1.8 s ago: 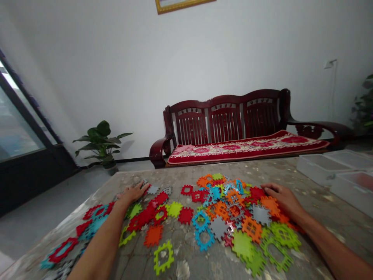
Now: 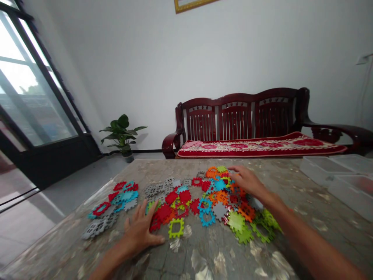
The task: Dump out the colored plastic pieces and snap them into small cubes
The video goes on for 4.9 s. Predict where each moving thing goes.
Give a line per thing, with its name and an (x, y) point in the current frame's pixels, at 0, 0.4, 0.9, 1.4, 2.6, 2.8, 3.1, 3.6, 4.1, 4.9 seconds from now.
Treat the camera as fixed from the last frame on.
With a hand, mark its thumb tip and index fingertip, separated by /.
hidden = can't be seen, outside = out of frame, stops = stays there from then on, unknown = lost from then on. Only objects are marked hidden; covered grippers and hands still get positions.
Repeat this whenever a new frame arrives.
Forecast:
pile of colorful plastic snap pieces: (207, 202) (213, 198) (215, 203) (217, 203) (232, 202) (231, 201) (231, 203) (224, 205) (223, 206) (223, 203)
left hand: (161, 238)/(156, 203) (166, 230)/(160, 204) (175, 214)/(168, 198) (175, 198)/(174, 193) (229, 203)/(222, 183) (222, 192)/(227, 182) (207, 184)/(216, 174) (173, 178)/(168, 174) (178, 186)/(175, 178) (169, 222)/(165, 192)
right hand: (230, 175)/(226, 170) (175, 187)/(179, 175) (171, 190)/(176, 186) (181, 188)/(178, 188) (232, 183)/(230, 173) (237, 179)/(232, 170) (250, 171)/(244, 167) (273, 177)/(268, 176) (268, 177)/(264, 174) (185, 183)/(187, 180)

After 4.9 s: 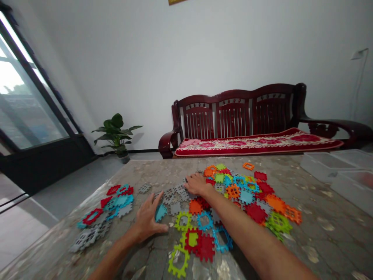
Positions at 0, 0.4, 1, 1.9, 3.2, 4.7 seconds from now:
pile of colorful plastic snap pieces: (224, 204) (225, 205) (225, 205) (228, 209) stops
left hand: (168, 226)/(163, 195) (173, 217)/(170, 197) (182, 203)/(178, 190) (205, 183)/(203, 173) (190, 191)/(189, 180) (186, 214)/(191, 192)
right hand: (184, 185)/(186, 180) (181, 185)/(182, 180) (184, 188)/(180, 181) (253, 172)/(248, 170) (280, 187)/(272, 183) (278, 187)/(271, 183)

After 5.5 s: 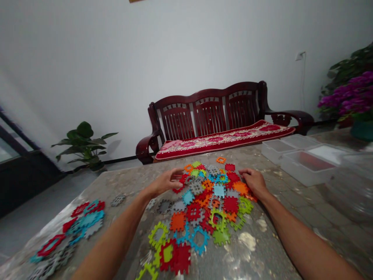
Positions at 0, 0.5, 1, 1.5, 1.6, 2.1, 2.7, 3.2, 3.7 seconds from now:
pile of colorful plastic snap pieces: (205, 205) (204, 206) (206, 209) (208, 200) (208, 200) (208, 197) (206, 197) (205, 201) (206, 201)
left hand: (181, 188)/(184, 174) (164, 208)/(165, 197) (181, 228)/(179, 194) (177, 222)/(177, 201) (173, 224)/(170, 200) (175, 226)/(168, 203) (169, 203)/(171, 199) (188, 179)/(191, 174) (146, 192)/(141, 192)
right hand: (244, 175)/(238, 173) (243, 175)/(238, 173) (244, 176)/(239, 173) (243, 175)/(239, 172) (240, 174)/(235, 169) (175, 195)/(174, 187) (175, 191)/(172, 189) (187, 169)/(188, 173) (227, 164)/(227, 165)

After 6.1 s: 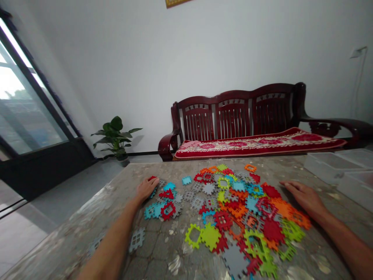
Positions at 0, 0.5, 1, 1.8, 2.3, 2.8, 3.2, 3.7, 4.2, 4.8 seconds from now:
pile of colorful plastic snap pieces: (230, 212) (223, 212) (224, 210) (223, 210) (220, 204) (213, 202) (215, 202) (213, 201) (215, 200) (218, 203)
left hand: (156, 180)/(157, 179) (137, 203)/(137, 197) (154, 209)/(153, 204) outside/(218, 246) (255, 252)/(248, 224) (266, 243)/(253, 205) (269, 233)/(256, 199) (269, 223)/(259, 199) (226, 192)/(228, 176) (187, 205)/(179, 188)
right hand: (285, 184)/(280, 185) (284, 184)/(278, 185) (279, 185)/(273, 187) (278, 184)/(272, 185) (266, 188)/(260, 187) (261, 189)/(263, 192) unknown

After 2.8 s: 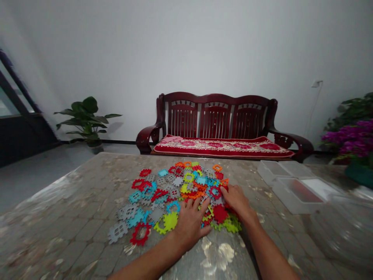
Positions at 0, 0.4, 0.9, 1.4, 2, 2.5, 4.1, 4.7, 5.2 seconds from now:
pile of colorful plastic snap pieces: (178, 196) (179, 196) (177, 195) (178, 195) (182, 198) (179, 198) (183, 199) (189, 196) (195, 194)
left hand: (211, 229)/(209, 200) (216, 222)/(213, 195) (217, 214)/(215, 195) (189, 189)/(194, 175) (153, 197)/(149, 182) (148, 200)/(149, 183) (163, 176)/(158, 176) (186, 158)/(184, 159) unknown

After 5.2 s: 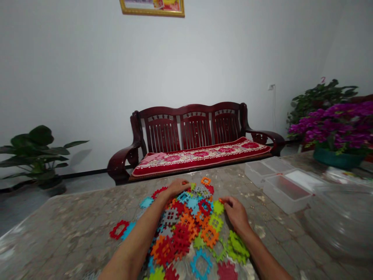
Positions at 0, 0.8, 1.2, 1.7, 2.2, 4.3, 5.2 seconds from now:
pile of colorful plastic snap pieces: (186, 222) (179, 241) (178, 242) (183, 238) (189, 233) (185, 245) (188, 235)
right hand: (226, 204)/(220, 201) (217, 202)/(214, 193) (152, 243)/(150, 220) outside/(127, 242) (137, 254)/(132, 243) (179, 197)/(179, 195) (200, 212)/(202, 204)

